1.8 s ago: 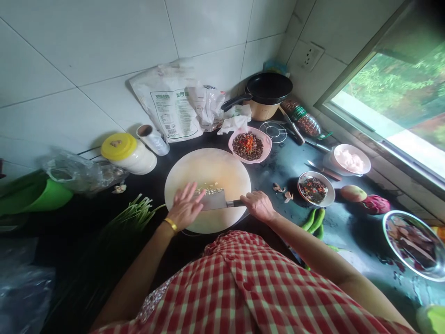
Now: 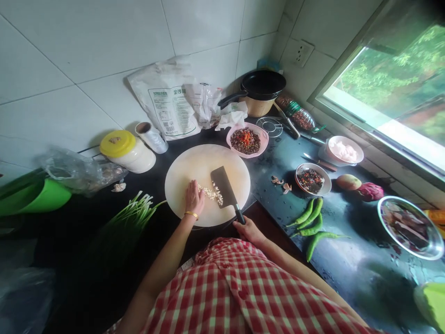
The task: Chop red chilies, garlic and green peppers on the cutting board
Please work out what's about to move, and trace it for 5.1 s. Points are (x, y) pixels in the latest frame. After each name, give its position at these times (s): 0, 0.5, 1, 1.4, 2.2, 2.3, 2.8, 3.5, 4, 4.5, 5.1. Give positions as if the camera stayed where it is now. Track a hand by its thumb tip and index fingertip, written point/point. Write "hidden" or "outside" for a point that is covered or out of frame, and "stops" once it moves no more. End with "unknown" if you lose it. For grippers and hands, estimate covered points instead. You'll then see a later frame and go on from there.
cleaver with black handle: (225, 188) (198, 188) (255, 142) (279, 134) (276, 138) (282, 137) (266, 146) (197, 185) (169, 240) outside outside
chopped garlic: (211, 193) (195, 185) (247, 138) stops
left hand: (203, 190)/(196, 180) (199, 186)/(191, 177) (252, 134)/(251, 133) (252, 118)/(251, 121) (258, 134)/(255, 127) (255, 134)/(252, 128) (216, 149)/(214, 142) (144, 223)/(153, 212) (28, 310)/(69, 262) outside outside
right hand: (233, 222)/(237, 224) (204, 226)/(207, 225) (247, 176)/(252, 178) (276, 162)/(279, 165) (276, 168)/(278, 171) (278, 168)/(280, 171) (276, 180)/(278, 183) (220, 204)/(220, 198) (210, 263)/(209, 255) outside outside

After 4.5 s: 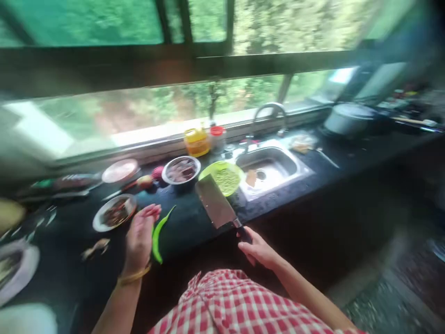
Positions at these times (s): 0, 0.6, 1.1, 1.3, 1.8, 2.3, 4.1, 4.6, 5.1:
cleaver with black handle: (217, 204) (290, 159) (290, 148) (293, 149) (289, 150) (283, 146) (278, 155) (108, 260) outside
left hand: (151, 216)/(154, 206) (259, 146)/(253, 148) (280, 138)/(280, 142) (280, 136)/(281, 140) (269, 149)/(263, 146) (277, 164)/(273, 158) (280, 154)/(278, 159) (137, 267)/(137, 272) outside
right hand: (238, 244)/(237, 237) (295, 181)/(297, 180) (295, 163)/(296, 163) (300, 162)/(300, 162) (305, 163)/(302, 162) (294, 156)/(291, 157) (293, 164)/(285, 158) (230, 208)/(224, 208) (162, 235)/(172, 237)

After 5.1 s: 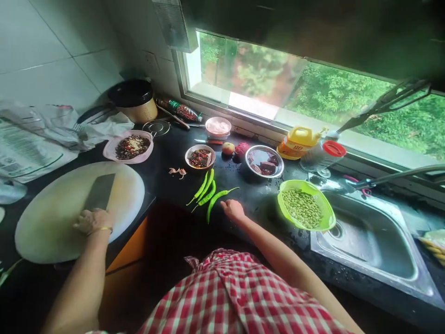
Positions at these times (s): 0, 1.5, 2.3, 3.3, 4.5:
bunch of long green peppers: (208, 193) (401, 276) (431, 260) (425, 234) (404, 232)
left hand: (112, 208)/(102, 207) (406, 301)/(387, 277) (367, 195)/(368, 197) (431, 229)/(422, 220) (410, 229)/(396, 221)
right hand: (221, 202)/(225, 208) (427, 292)/(418, 280) outside (441, 223)/(442, 224) (420, 223)/(414, 226)

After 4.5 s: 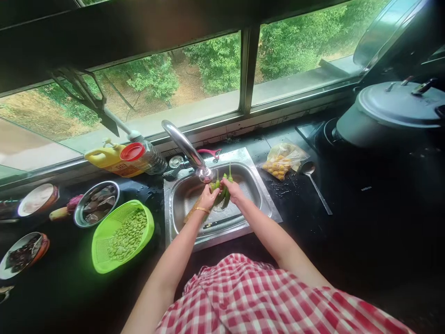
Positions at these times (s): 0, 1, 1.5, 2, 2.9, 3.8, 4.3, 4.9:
bunch of long green peppers: (222, 191) (212, 199) (218, 197) (216, 196) (218, 192) (220, 188) (218, 191) (215, 193)
left hand: (219, 188)/(216, 184) (212, 190)/(212, 188) (216, 182)/(218, 183) (215, 179)/(220, 184) (215, 181)/(216, 193) (222, 185)/(221, 178) (222, 187)/(222, 185) (218, 183)/(217, 182)
right hand: (222, 178)/(222, 182) (220, 203)/(218, 199) (212, 183)/(211, 185) (212, 188)/(213, 184) (214, 185)/(215, 183) (219, 177)/(219, 178) (221, 174)/(220, 175) (217, 182)/(216, 179)

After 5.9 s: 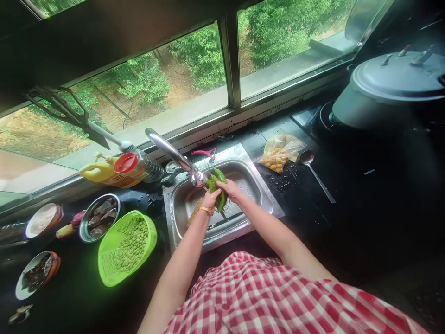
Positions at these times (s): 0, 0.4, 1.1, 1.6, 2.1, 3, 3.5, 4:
left hand: (222, 188)/(220, 184) (215, 181)/(214, 183) (211, 177)/(207, 179) (214, 177)/(214, 181) unknown
right hand: (217, 182)/(218, 182) (216, 189)/(216, 186) (210, 196)/(211, 193) (219, 187)/(219, 185) (215, 191)/(215, 192) (228, 173)/(230, 174) (210, 188)/(210, 186) (219, 176)/(218, 177)

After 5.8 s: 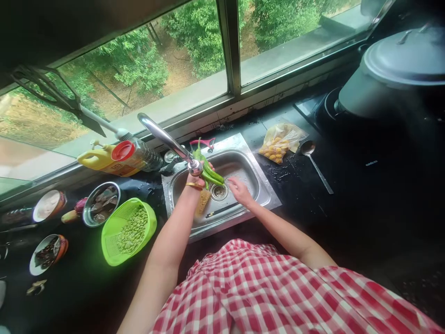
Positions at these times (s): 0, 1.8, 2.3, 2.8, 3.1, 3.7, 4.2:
bunch of long green peppers: (208, 172) outside outside outside outside outside outside
left hand: (208, 164)/(211, 165) outside unknown
right hand: (230, 186)/(226, 179) (131, 296)/(135, 280) outside outside outside outside outside

